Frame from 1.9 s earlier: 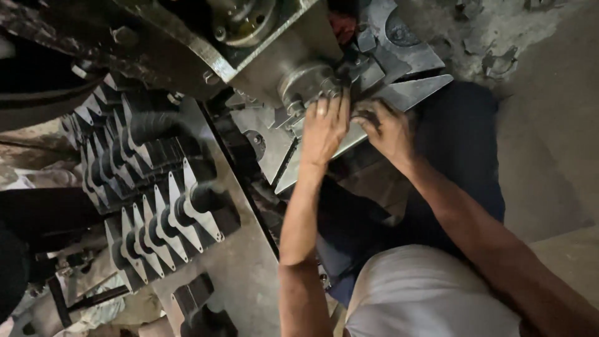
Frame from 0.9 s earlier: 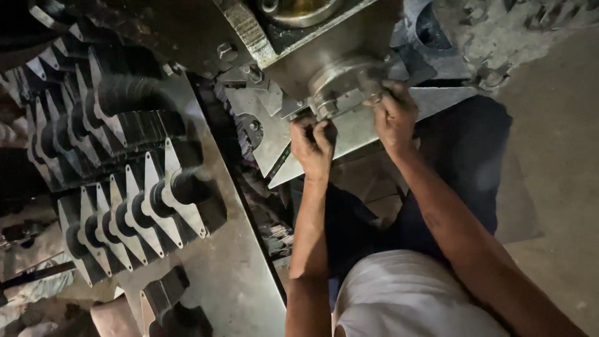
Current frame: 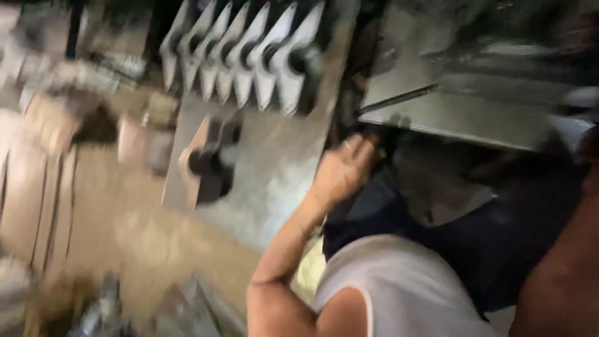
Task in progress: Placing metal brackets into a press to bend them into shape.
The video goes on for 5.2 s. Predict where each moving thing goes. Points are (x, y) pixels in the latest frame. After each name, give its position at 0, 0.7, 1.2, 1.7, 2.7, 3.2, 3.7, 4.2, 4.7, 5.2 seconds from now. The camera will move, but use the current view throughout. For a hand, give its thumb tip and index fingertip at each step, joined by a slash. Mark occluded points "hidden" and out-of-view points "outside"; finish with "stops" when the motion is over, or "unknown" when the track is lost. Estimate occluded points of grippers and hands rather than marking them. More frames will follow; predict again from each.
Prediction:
stack of metal brackets: (206, 161) (216, 151) (221, 145) (269, 162) (281, 167) (286, 183) (321, 184) (303, 190) (254, 175) (251, 178)
left hand: (369, 160)/(370, 141) (215, 161)/(201, 147) (216, 153)/(204, 147) (263, 155)/(253, 165) (274, 155)/(250, 139) (270, 160)/(259, 146) (278, 153)/(276, 146) (283, 165)/(273, 148) (232, 200)/(193, 160) (205, 210)/(205, 160)
right hand: (563, 119)/(563, 126) (384, 174)/(380, 170) (327, 168)/(324, 169) (299, 180)/(307, 158) (291, 194)/(301, 173) (305, 209)/(305, 178) (351, 207)/(338, 179) (324, 222)/(319, 180) (289, 200)/(266, 156) (283, 201)/(268, 149)

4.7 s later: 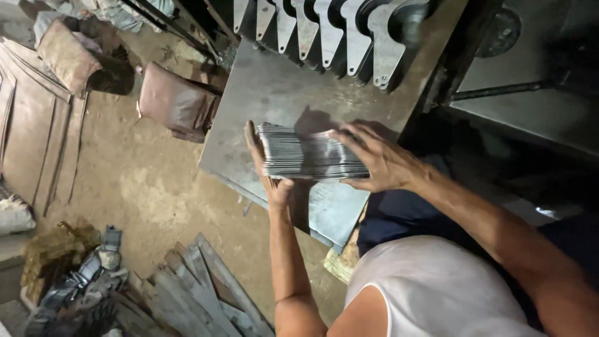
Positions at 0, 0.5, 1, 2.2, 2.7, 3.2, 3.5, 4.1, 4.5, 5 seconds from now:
stack of metal brackets: (312, 154) (307, 158) (307, 166) (297, 153) (303, 157) (304, 158) (303, 158) (301, 160) (303, 159) (309, 158)
left hand: (295, 182)/(245, 129) (266, 190)/(256, 131) (255, 199)/(267, 140) (237, 201)/(257, 140) (239, 190)/(259, 136) (243, 157)/(267, 130) (257, 152)/(266, 128) (231, 176)/(258, 130) (294, 187)/(256, 136) (281, 157)/(262, 135)
right hand: (347, 187)/(333, 135) (340, 188)/(336, 127) (332, 188)/(335, 122) (322, 187)/(325, 119) (328, 188)/(335, 117) (328, 185)/(336, 113) (327, 187)/(330, 116) (332, 184)/(324, 115) (335, 180)/(327, 116) (344, 185)/(337, 116)

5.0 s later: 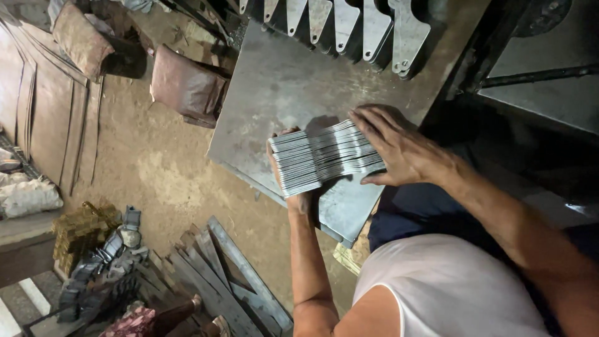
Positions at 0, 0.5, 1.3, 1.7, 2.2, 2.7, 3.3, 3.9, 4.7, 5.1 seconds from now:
stack of metal brackets: (325, 156) (323, 157) (489, 111) (518, 73) (493, 45) (496, 30) (503, 23) (510, 14) (519, 2) outside
left hand: (295, 156)/(276, 132) (281, 196)/(269, 137) (513, 50)/(496, 23) (569, 32)/outside (479, 58)/(464, 35) (472, 42)/(471, 18) (478, 35)/(477, 8) (489, 1)/outside outside outside
right hand: (361, 185)/(355, 112) (362, 177)/(357, 117) (458, 164)/(487, 124) (480, 137)/(468, 136) (480, 92)/(461, 91) (505, 98)/(489, 97) (521, 103)/(476, 104) (511, 134)/(483, 130) (490, 79)/(521, 74) (494, 80)/(522, 74)

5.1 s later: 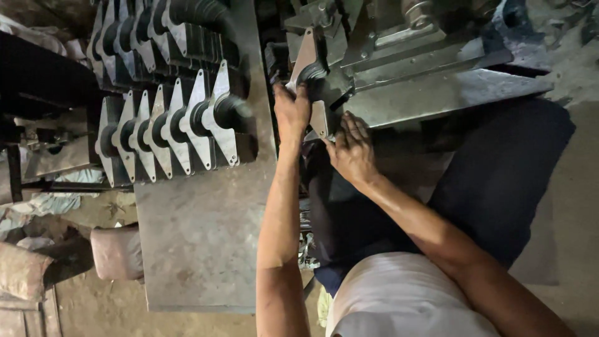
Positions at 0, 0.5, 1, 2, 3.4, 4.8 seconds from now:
stack of metal brackets: (311, 84) (304, 90) (298, 90) stops
rusty metal bracket: hidden hidden (263, 94) (364, 74) (391, 75) (434, 41)
left hand: (301, 86)/(285, 84) (292, 84)/(280, 88) (259, 89)/(251, 95) (374, 110)/(379, 112) (372, 80)/(371, 74) (424, 44)/(435, 17)
right hand: (326, 138)/(339, 126) (324, 150)/(339, 124) (348, 157)/(349, 145) (393, 93)/(391, 107) (441, 74)/(420, 87) (443, 49)/(455, 25)

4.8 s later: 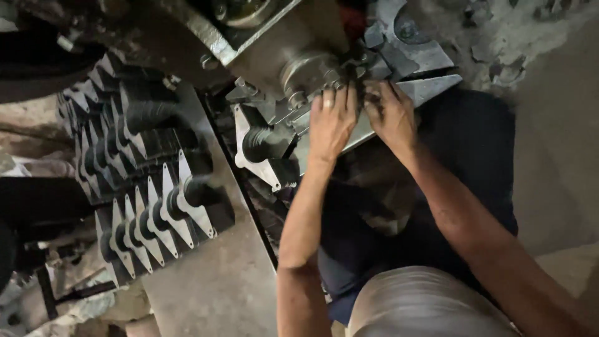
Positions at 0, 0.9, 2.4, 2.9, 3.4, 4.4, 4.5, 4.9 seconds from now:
rusty metal bracket: (356, 98) (337, 96) hidden hidden hidden hidden hidden hidden
grey metal bracket: hidden hidden (316, 137) (309, 142) (329, 118) (347, 116) (346, 110) (326, 100)
left hand: (348, 103)/(349, 81) (315, 133)/(314, 131) (315, 157)/(323, 162) (318, 160)/(319, 159) (317, 139)/(311, 123) (346, 147)/(340, 139) (344, 144)/(340, 130) (321, 127)/(312, 112)
right hand: (367, 102)/(369, 83) (367, 102)/(364, 99) (337, 144)/(335, 154) (330, 138)/(328, 151) (359, 107)/(349, 104) (345, 134)/(351, 94) (350, 129)/(361, 88) (354, 123)/(360, 98)

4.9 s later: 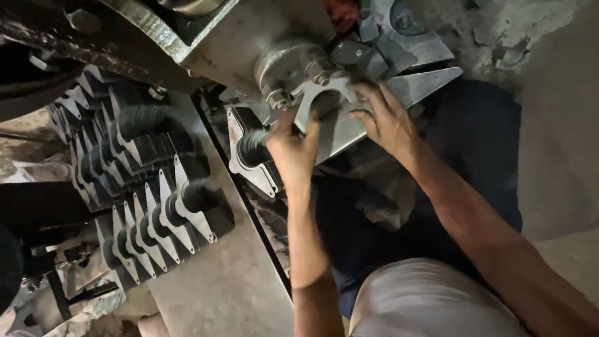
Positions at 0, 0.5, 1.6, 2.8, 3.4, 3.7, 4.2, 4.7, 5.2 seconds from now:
grey metal bracket: (316, 92) (335, 100) hidden hidden hidden hidden hidden hidden hidden
grey metal bracket: hidden hidden (299, 179) (303, 140) (310, 121) (334, 100) (335, 113) (319, 87) (328, 108)
left hand: (313, 120)/(304, 105) (313, 134)/(307, 132) (273, 159)/(265, 169) (311, 162)/(298, 156) (307, 138)/(306, 133) (322, 149)/(323, 146) (329, 150)/(326, 144) (320, 116)/(309, 104) (310, 136)/(302, 130)
right hand: (347, 114)/(351, 87) (361, 102)/(361, 94) (438, 76)/(424, 91) (326, 130)/(312, 156) (335, 145)/(330, 153) (329, 136)/(322, 135) (330, 127)/(339, 89) (348, 115)/(352, 87) (355, 108)/(355, 100)

